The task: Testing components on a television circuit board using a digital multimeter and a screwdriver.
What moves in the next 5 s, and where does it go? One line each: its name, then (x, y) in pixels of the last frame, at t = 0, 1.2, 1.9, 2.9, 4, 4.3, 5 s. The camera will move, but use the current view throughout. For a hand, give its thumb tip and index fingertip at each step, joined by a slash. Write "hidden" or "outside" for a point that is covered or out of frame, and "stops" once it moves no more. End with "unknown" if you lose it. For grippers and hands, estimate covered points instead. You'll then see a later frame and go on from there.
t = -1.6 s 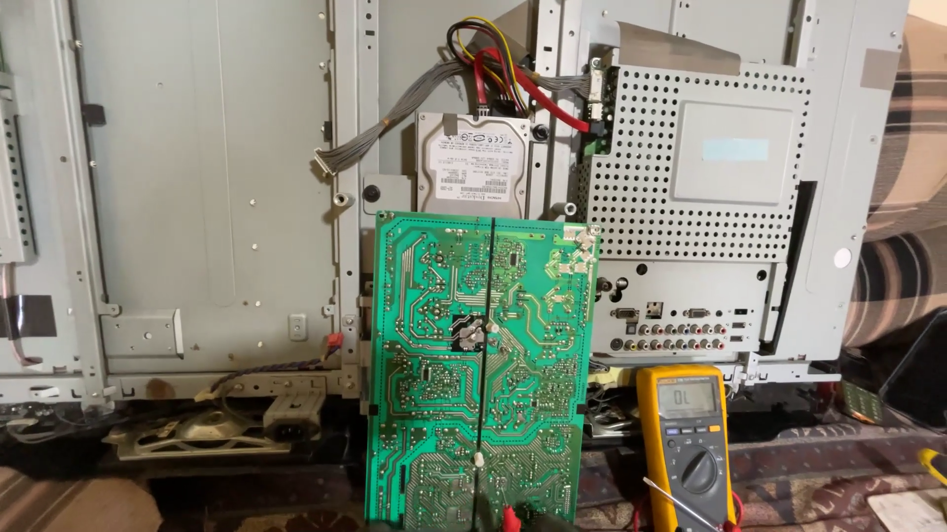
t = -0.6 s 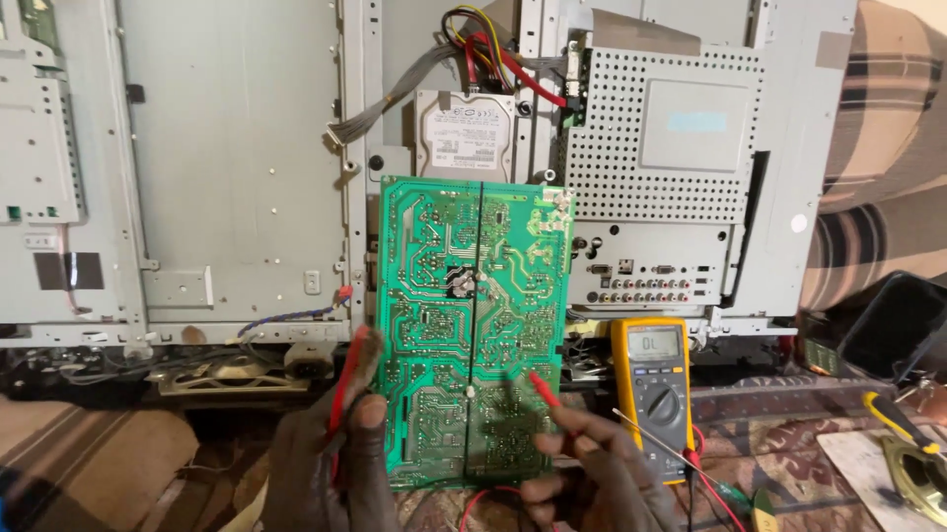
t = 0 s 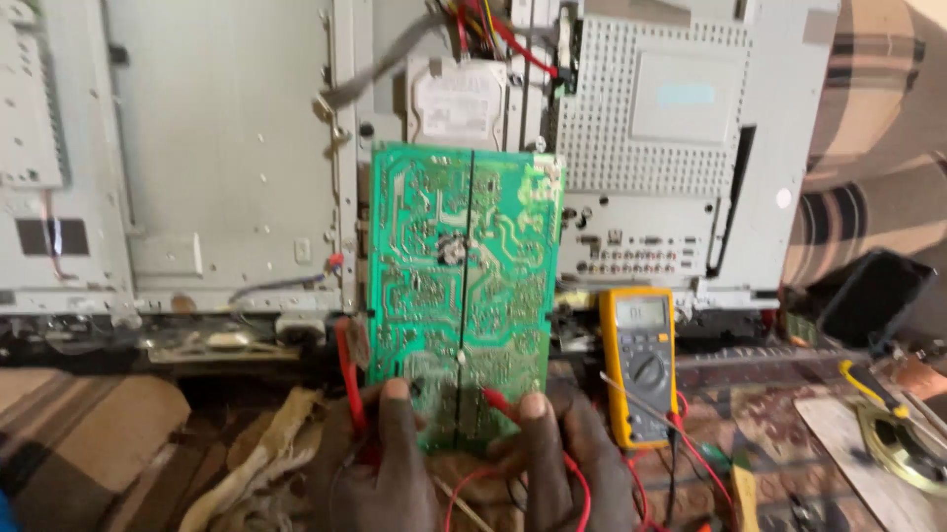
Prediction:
red multimeter probe: (503, 405) (551, 373) (545, 376) (566, 368) (505, 373) (508, 363) (502, 364)
black multimeter probe: (402, 402) (378, 368) (471, 407) (395, 372) (411, 370) (418, 368) (418, 375)
flat red plastic strip: (351, 381) (352, 363) (494, 394) hidden hidden hidden hidden
left hand: (392, 390)/(401, 393) (394, 370)/(384, 357) (486, 401)/(490, 420) (400, 365)/(396, 358) (422, 367)/(427, 352) (428, 369)/(433, 355) (428, 373)/(434, 363)
right hand: (538, 399)/(497, 412) (560, 373)/(548, 367) (508, 359)/(516, 339) (581, 366)/(573, 336) (504, 371)/(499, 364) (510, 360)/(503, 353) (502, 360)/(494, 351)

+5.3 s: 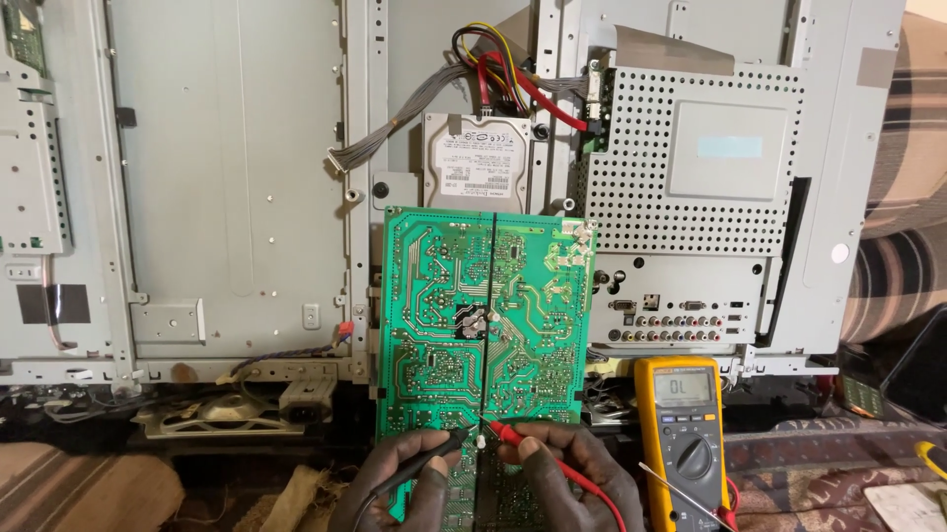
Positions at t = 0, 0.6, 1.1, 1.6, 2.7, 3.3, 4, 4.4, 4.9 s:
red multimeter probe: (522, 443) (523, 444) (519, 445) (515, 444) (546, 442) stops
right hand: (525, 441)/(516, 429) (527, 440)/(515, 431) (525, 441)/(513, 432) (522, 443)/(510, 435) (556, 436)/(543, 428) stops

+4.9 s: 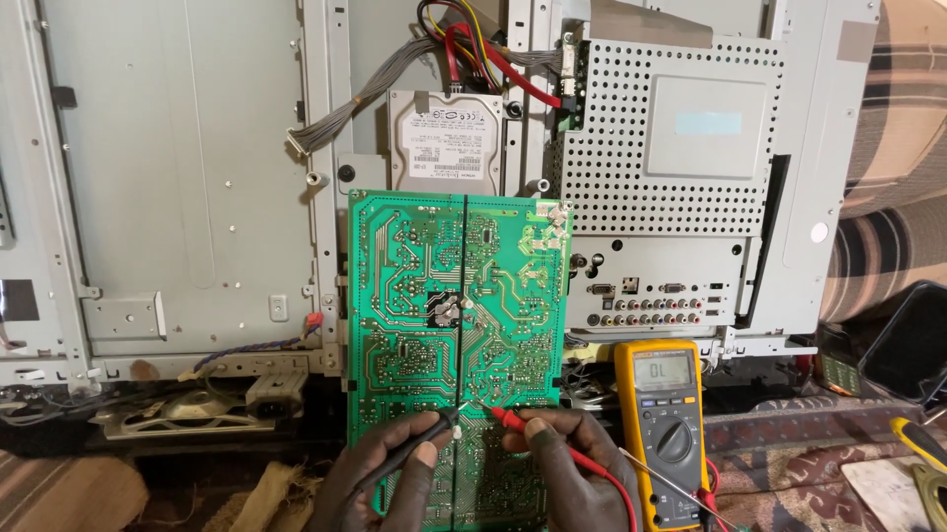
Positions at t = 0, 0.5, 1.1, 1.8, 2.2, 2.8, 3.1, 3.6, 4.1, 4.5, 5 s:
right hand: (536, 425)/(521, 419) (534, 420)/(521, 419) (558, 420)/(541, 417) (560, 417)/(545, 415) (555, 419)/(542, 419) (555, 420)/(540, 422) (555, 417)/(540, 420) (557, 418)/(542, 421) (558, 419)/(544, 423) (549, 423)/(537, 420) (560, 420)/(544, 419)

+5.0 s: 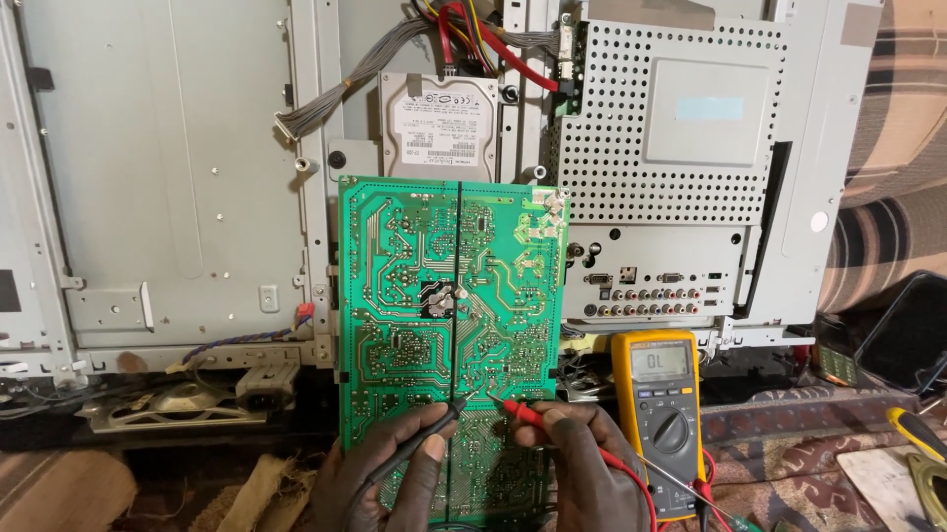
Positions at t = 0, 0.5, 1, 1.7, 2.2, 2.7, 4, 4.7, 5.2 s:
red multimeter probe: (539, 420) (537, 418) (536, 417) (540, 416) (538, 402) stops
black multimeter probe: (429, 429) (433, 429) (432, 426) (433, 421) (446, 420) stops
right hand: (557, 411)/(541, 411) (557, 411)/(537, 409) (557, 408)/(538, 411) (559, 410)/(542, 403) (563, 409)/(547, 393) (555, 407)/(540, 393) stops

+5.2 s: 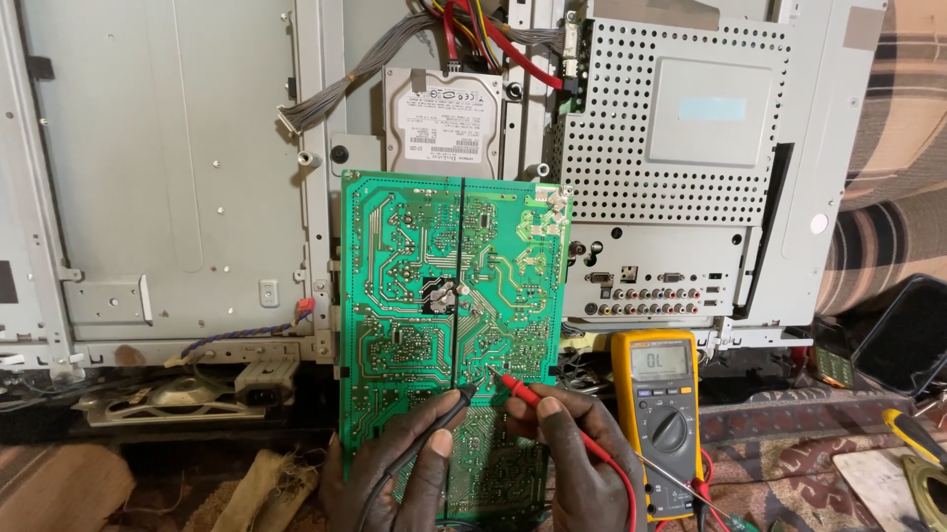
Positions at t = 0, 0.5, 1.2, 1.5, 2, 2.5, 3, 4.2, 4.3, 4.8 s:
right hand: (547, 403)/(535, 391) (525, 400)/(526, 386) (518, 401)/(511, 375) (520, 398)/(515, 374) (519, 398)/(514, 372) (519, 398)/(514, 372) (519, 399)/(514, 374) (519, 410)/(509, 386) stops

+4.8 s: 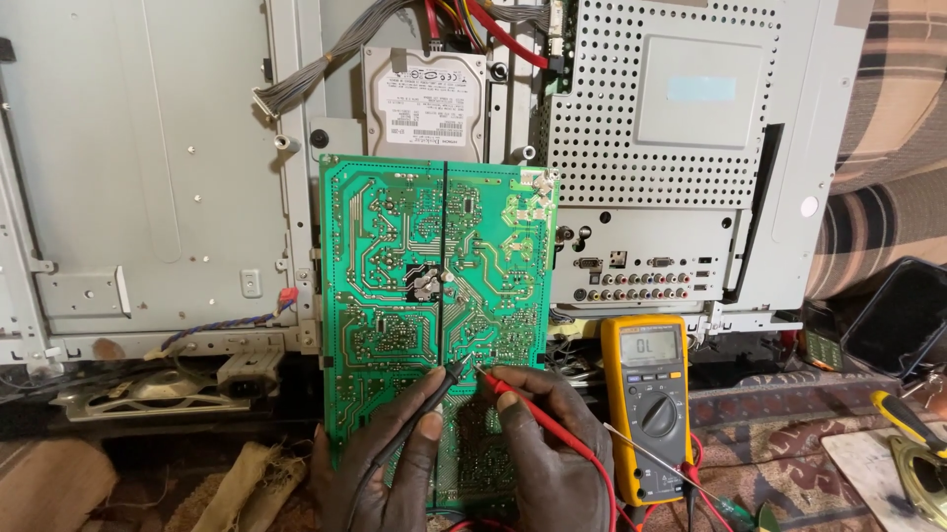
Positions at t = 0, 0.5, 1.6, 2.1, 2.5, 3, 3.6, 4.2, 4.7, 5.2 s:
red multimeter probe: (511, 396) (510, 396) (510, 395) (513, 397) (514, 394) (530, 390) (533, 387) (539, 403) (575, 421) (572, 437)
black multimeter probe: (436, 393) (436, 394) (436, 394) (435, 396) (434, 396) (399, 405) (327, 417) (370, 419) (390, 413) (404, 423)
left hand: (443, 419)/(443, 377) (443, 417)/(445, 376) (440, 417)/(446, 377) (446, 418)/(448, 377) (446, 418)/(448, 376) (397, 427)/(394, 389) (321, 429)/(328, 397) (364, 437)/(387, 403) (383, 429)/(406, 397) (401, 439)/(420, 404)
right hand: (504, 398)/(493, 378) (502, 398)/(493, 376) (505, 399)/(494, 377) (504, 398)/(490, 376) (507, 397)/(495, 374) (530, 394)/(516, 370) (536, 394)/(521, 369) (536, 404)/(517, 387) (576, 419)/(559, 399) (566, 434)/(545, 419)

